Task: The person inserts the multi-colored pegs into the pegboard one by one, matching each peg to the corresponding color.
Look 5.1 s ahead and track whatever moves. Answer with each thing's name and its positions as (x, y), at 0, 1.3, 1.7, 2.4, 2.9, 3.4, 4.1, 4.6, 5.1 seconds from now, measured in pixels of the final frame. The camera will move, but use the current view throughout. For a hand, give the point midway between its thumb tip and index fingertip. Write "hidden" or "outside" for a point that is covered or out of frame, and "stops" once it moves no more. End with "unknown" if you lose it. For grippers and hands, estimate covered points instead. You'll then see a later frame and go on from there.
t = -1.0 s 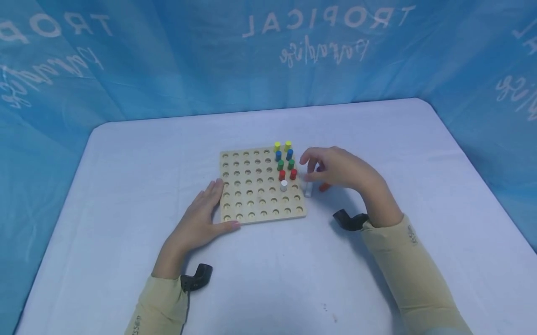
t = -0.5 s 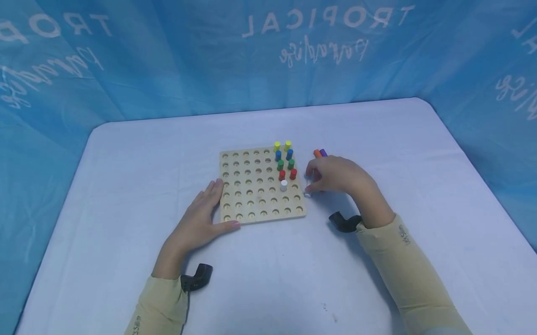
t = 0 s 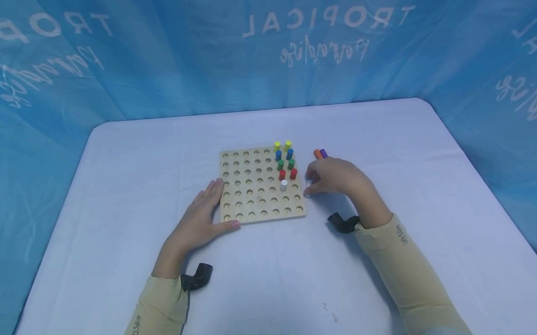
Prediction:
white peg: (308, 188) (307, 174) (304, 174) (299, 179) (297, 180) (297, 182) stops
right hand: (308, 189) (308, 179) (304, 179) (298, 183) (297, 185) (295, 187) (296, 189) (296, 190) (299, 187)

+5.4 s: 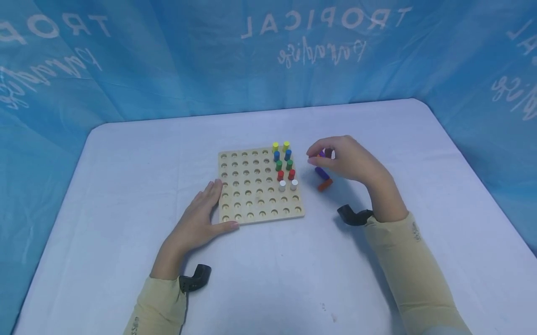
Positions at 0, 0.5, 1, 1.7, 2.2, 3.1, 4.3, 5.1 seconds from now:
purple peg: (322, 173) (322, 173) (321, 172) (319, 170) (314, 160) (309, 162) (294, 176) (285, 195)
right hand: (311, 163) (323, 157) (322, 171) (319, 175) (314, 167) (311, 166) (294, 182) (289, 200)

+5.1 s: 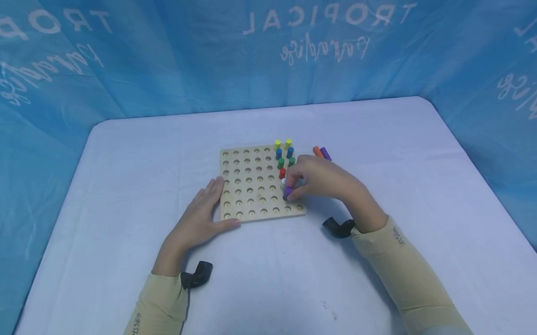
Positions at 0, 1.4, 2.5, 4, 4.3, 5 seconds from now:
right hand: (291, 198) (293, 179) (328, 154) (324, 165) (323, 163) (320, 163)

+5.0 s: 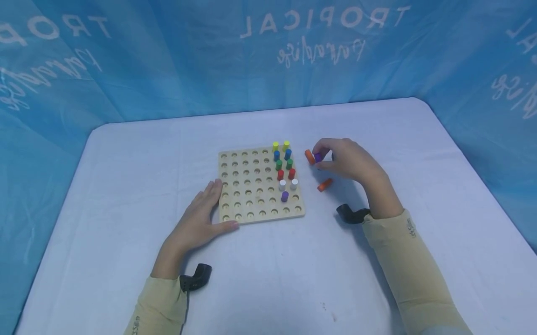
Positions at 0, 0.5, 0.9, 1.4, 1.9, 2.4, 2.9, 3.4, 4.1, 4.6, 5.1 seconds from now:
purple peg: (318, 158) (316, 160) (315, 160) (310, 166) (304, 176) (300, 185) (296, 190) (296, 192) stops
right hand: (317, 164) (316, 164) (315, 164) (311, 170) (306, 182) (301, 191) (296, 195) (297, 196) (299, 199) (299, 191) (314, 154)

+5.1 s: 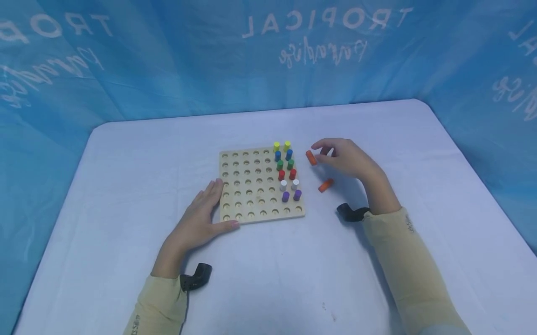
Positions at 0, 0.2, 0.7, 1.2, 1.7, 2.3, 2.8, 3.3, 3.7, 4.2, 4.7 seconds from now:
orange peg: (311, 157) (311, 157) (311, 159) (313, 156) (310, 160) (304, 165) (299, 178) (292, 194) (289, 201) (288, 203) (287, 205)
right hand: (315, 155) (311, 155) (311, 164) (310, 159) (309, 163) (303, 168) (298, 184) (292, 200) (290, 208) stops

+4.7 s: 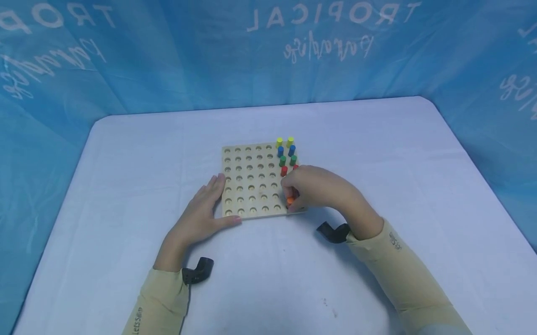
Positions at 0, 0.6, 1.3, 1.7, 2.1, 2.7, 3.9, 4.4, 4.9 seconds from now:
orange peg: (330, 183) (330, 183) (330, 183) (330, 183) (328, 183) (324, 179) (319, 162) (316, 163) (309, 184)
right hand: (293, 208) (292, 211) (324, 173) (335, 180) (335, 181) (326, 173) (318, 167) (315, 168) (310, 190)

